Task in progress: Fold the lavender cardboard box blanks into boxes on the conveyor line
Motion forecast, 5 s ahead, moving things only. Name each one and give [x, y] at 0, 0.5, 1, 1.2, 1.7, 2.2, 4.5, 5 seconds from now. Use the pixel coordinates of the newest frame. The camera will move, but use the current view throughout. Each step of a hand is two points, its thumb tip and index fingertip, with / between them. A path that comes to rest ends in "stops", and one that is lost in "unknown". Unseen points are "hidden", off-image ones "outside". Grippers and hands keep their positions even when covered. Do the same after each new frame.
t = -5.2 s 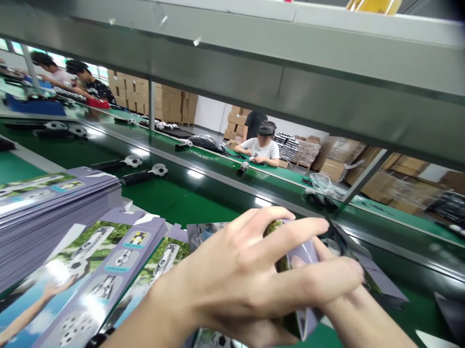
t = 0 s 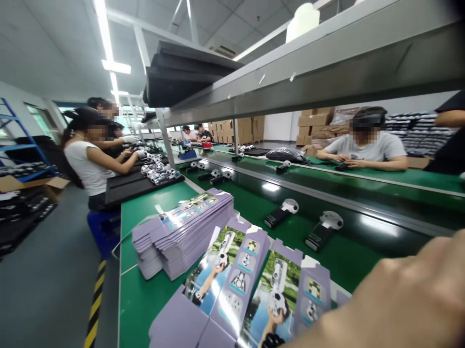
lavender printed cardboard box: hidden hidden outside outside [446, 257] [387, 245] hidden hidden

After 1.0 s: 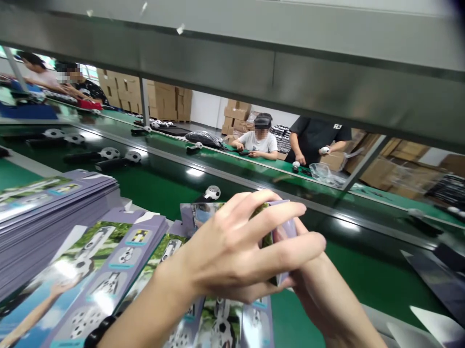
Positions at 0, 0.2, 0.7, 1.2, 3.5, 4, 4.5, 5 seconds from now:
lavender printed cardboard box: [272, 242] [275, 239] [269, 212] [251, 212] hidden hidden [354, 256] [354, 256]
lavender printed cardboard box: [232, 322] [232, 322] [232, 322] [232, 322] [333, 262] [321, 267] [272, 255] [276, 257]
left hand: [288, 271]/[316, 244] [286, 262]/[313, 242] [268, 229]/[279, 216] [262, 215]/[272, 212] [356, 312]/[333, 210] [330, 325]/[363, 272] unknown
right hand: [271, 226]/[265, 199] [274, 220]/[270, 195] [285, 213]/[290, 205] [250, 228]/[250, 225] unknown

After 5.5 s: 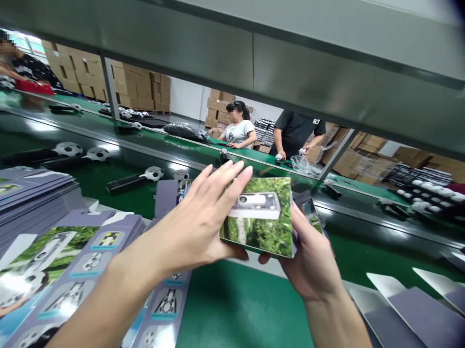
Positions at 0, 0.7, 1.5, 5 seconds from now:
lavender printed cardboard box: [251, 215] [268, 226] [266, 237] [266, 237]
lavender printed cardboard box: [169, 295] [169, 295] [143, 299] [242, 224]
left hand: [251, 252]/[252, 171] [228, 213]/[234, 197] [203, 175]/[210, 164] [265, 275]/[255, 236]
right hand: [275, 204]/[263, 187] [262, 228]/[266, 217] [190, 241]/[192, 246] [315, 209]/[238, 211]

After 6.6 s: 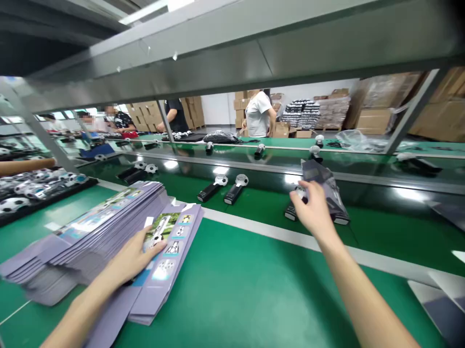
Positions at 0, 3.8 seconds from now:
lavender printed cardboard box: [160, 251] [342, 204]
thin stack of lavender box blanks: [161, 261] [240, 248]
left hand: [166, 236]/[154, 225] [226, 207]/[221, 192]
right hand: [291, 193]/[295, 185] [347, 199]/[343, 187]

